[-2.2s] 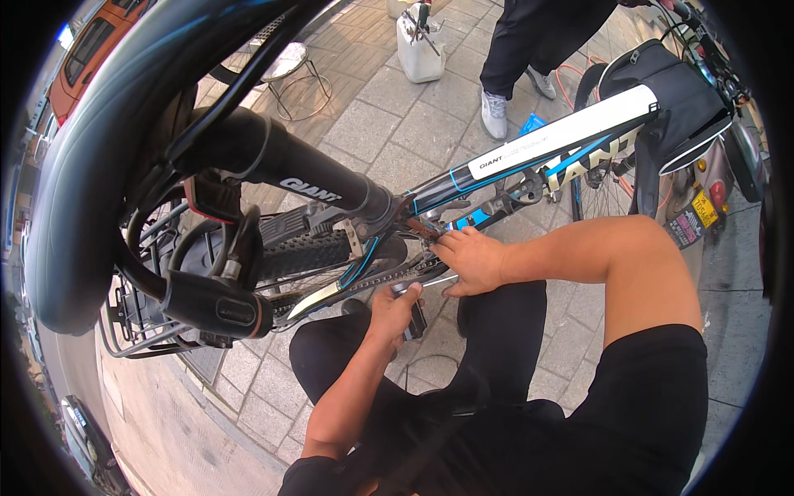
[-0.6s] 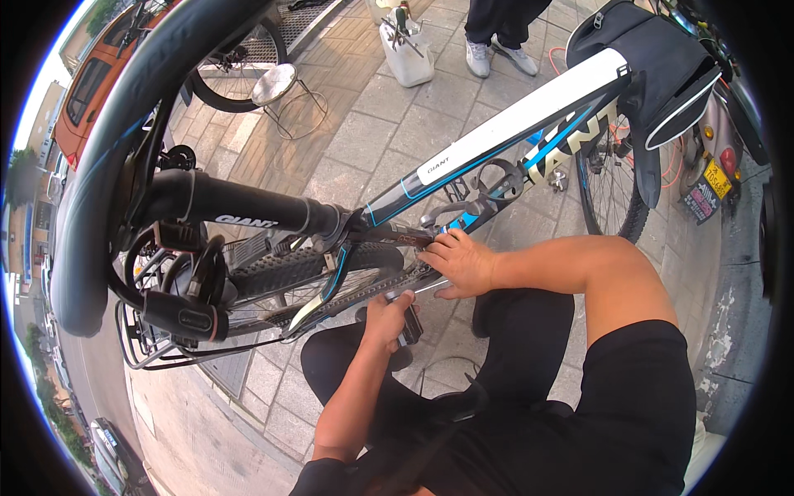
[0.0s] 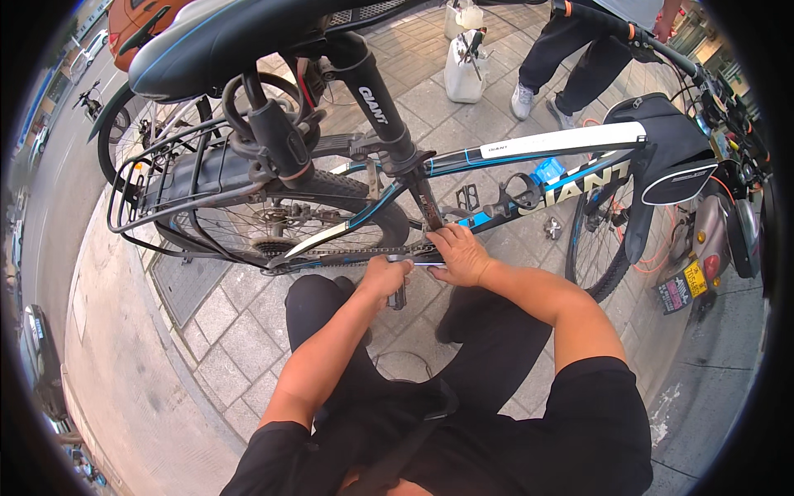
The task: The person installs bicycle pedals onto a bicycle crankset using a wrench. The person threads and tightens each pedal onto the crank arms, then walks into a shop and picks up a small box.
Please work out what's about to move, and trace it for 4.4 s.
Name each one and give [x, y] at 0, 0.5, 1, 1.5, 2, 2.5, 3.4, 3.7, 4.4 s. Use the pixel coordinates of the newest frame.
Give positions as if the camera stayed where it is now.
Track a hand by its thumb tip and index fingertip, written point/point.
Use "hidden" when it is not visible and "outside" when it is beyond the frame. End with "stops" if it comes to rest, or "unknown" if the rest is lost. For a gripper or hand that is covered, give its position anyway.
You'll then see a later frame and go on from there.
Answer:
silver open-end wrench: [426, 264] [432, 272] [420, 287] [467, 280] [532, 270] [532, 267] [444, 275] [422, 280] [401, 282]
black bicycle pedal: [397, 293] [402, 299] [392, 313] [411, 291] [497, 284] [497, 287] [393, 300] [383, 296] [381, 292]
silver crank arm with chainring: [414, 254] [420, 261] [409, 282] [430, 266] [458, 261] [462, 273] [418, 279] [406, 273] [406, 272]
left hand: [409, 265]/[407, 268] [413, 274]/[412, 277] [405, 299]/[404, 294] [422, 296]/[413, 299] [496, 285]/[494, 289] [497, 293]/[500, 296] [399, 308]/[399, 306] [389, 305]/[388, 302] [384, 304]/[379, 300]
right hand: [436, 271]/[430, 234] [444, 279]/[438, 244] [446, 289]/[449, 287] [485, 289]/[488, 283] [548, 276]/[549, 270] [556, 272]/[556, 265] [466, 284]/[468, 275] [445, 279]/[448, 270] [426, 290]/[422, 285]

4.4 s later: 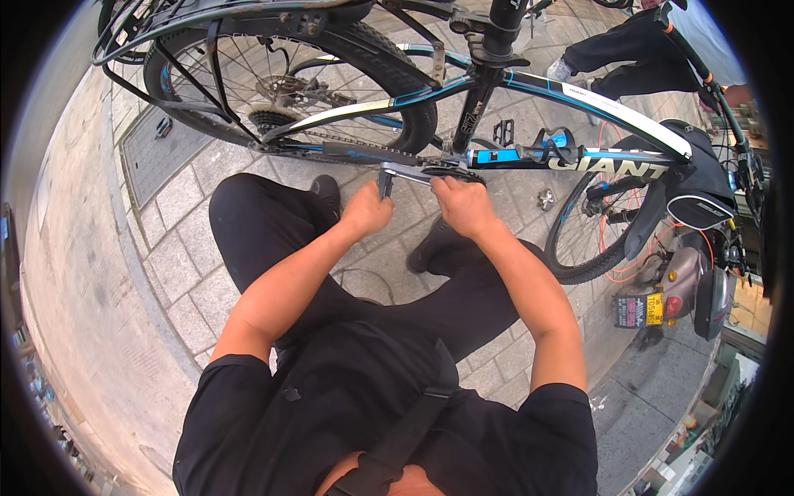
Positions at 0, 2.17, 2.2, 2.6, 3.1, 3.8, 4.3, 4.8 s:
silver open-end wrench: [417, 179] [425, 183] [428, 182] [427, 186] [436, 189] [438, 194] [431, 179] [438, 190]
silver crank arm with chainring: [419, 171] [425, 169] [427, 168] [427, 171] [435, 173] [440, 176] [433, 166] [439, 174]
left hand: [386, 200]/[379, 195] [421, 173]/[405, 191] [421, 173]/[405, 191] [419, 175]/[406, 193] [429, 180]/[412, 192] [432, 190]/[411, 195] [423, 176]/[406, 187] [433, 192]/[412, 194]
right hand: [442, 195]/[440, 188] [464, 225]/[455, 221] [463, 225]/[455, 221] [454, 228]/[450, 221] [463, 229]/[457, 221] [453, 231]/[453, 227] [450, 222]/[450, 216] [453, 230]/[452, 225]

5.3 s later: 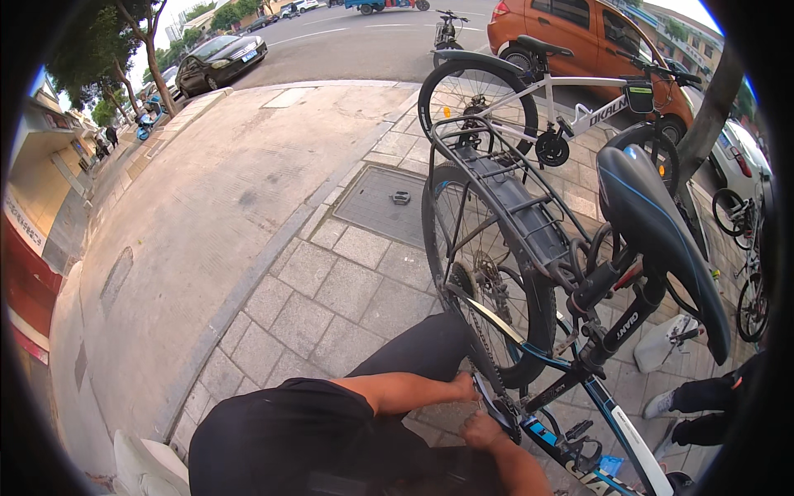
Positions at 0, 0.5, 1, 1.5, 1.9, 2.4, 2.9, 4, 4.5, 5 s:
silver open-end wrench: [480, 405] [478, 391] [473, 433] [519, 447] [542, 479] [535, 466] [536, 458] [548, 458] [536, 460] [544, 458]
black bicycle pedal: hidden [443, 377] [445, 379] [462, 428] [492, 460] [500, 454] [497, 458] [484, 459] [471, 463] [492, 456]
silver crank arm with chainring: [494, 399] [478, 390] [479, 394] [484, 409] [499, 418] [500, 416] [501, 415] [503, 413] [492, 416] [503, 410]
left hand: [477, 400]/[468, 390] [474, 386]/[454, 383] [459, 388]/[451, 381] [479, 432]/[474, 431] [515, 460]/[513, 460] [511, 456]/[511, 450] [512, 454]/[512, 450] [545, 445]/[533, 449] [535, 447]/[522, 452] [530, 453]/[524, 455]
right hand: [467, 429]/[468, 427] [476, 416]/[477, 407] [484, 442]/[484, 443] [527, 464]/[527, 466] outside [549, 487]/[550, 484] [550, 477]/[549, 476] [553, 469]/[552, 476] [541, 471]/[543, 477] [548, 472]/[552, 477]

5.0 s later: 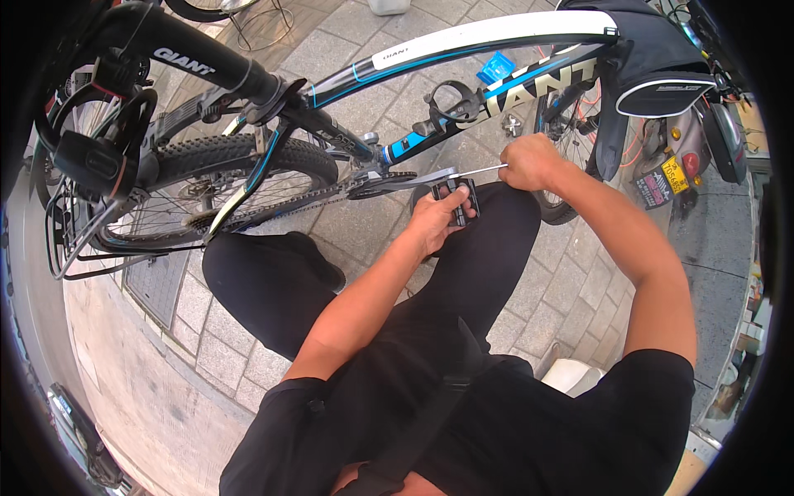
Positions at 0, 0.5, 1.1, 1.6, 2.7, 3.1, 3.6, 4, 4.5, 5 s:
silver open-end wrench: [481, 170] [507, 196] [505, 192] [416, 244] [588, 297] [641, 358] [703, 324] hidden hidden hidden
black bicycle pedal: [455, 201] [452, 186] [364, 200] [388, 222] [388, 222] [388, 222] [388, 222] [388, 222] hidden hidden
silver crank arm with chainring: [397, 182] [400, 182] [384, 189] [380, 194] [380, 194] [380, 194] [380, 194] [380, 194] hidden hidden
left hand: [465, 189]/[464, 196] [463, 225]/[460, 225] [390, 237]/[383, 240] [367, 280]/[357, 260] [348, 349]/[381, 356] [705, 351]/[678, 336] [739, 320]/[732, 308] [765, 238]/[760, 247] unknown
right hand: [507, 173]/[517, 168] [529, 219]/[536, 219] [497, 218]/[493, 236] [431, 254]/[439, 254] [602, 332]/[586, 338] [646, 377]/[630, 384] [704, 342]/[694, 346] [738, 273]/[729, 274] [759, 229]/[755, 231] unknown

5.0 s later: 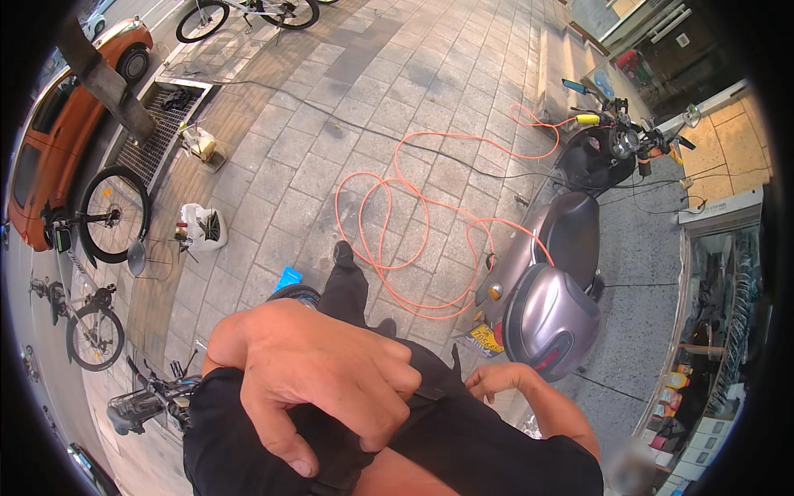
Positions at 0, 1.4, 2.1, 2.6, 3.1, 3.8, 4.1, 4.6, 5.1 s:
left hand: [308, 474]/[361, 446] outside outside outside outside [614, 12]/[613, 12] [644, 39]/[642, 39] [663, 54]/[661, 53] [679, 81]/[677, 81]
right hand: [469, 398]/[468, 403] outside [520, 5]/[520, 9] [544, 9]/[544, 11] [581, 20]/[579, 22] [614, 19]/[613, 19] [630, 38]/[629, 37] [660, 65]/[659, 63] [673, 86]/[672, 84]

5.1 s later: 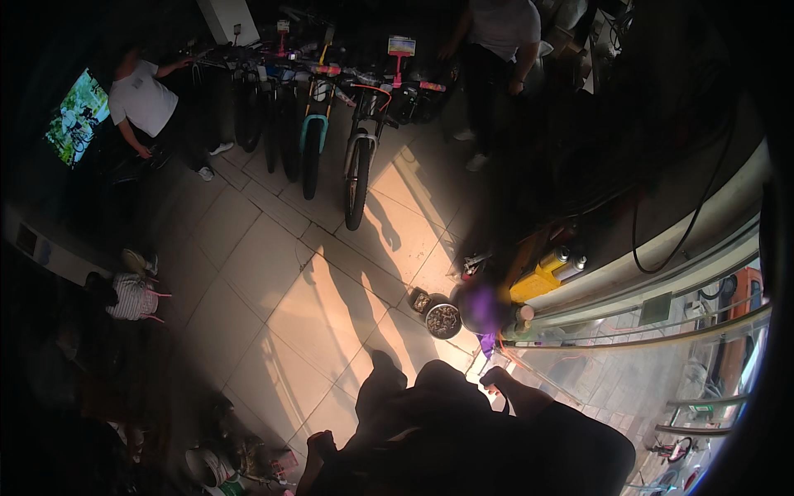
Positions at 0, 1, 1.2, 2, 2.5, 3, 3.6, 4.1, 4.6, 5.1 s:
left hand: [329, 428]/[329, 430] [424, 97]/[426, 98] [451, 64]/[453, 66] [489, 34]/[485, 34] [472, 26]/[460, 24] [463, 29]/[448, 27] outside [464, 18]/[456, 22] [436, 5]/[429, 10] outside
right hand: [481, 384]/[486, 388] [470, 153]/[469, 155] [484, 125]/[480, 129] [522, 77]/[523, 79] [519, 54]/[521, 55] [506, 34]/[507, 35] [530, 36]/[531, 39] [522, 19]/[523, 19] [502, 6]/[503, 6] outside

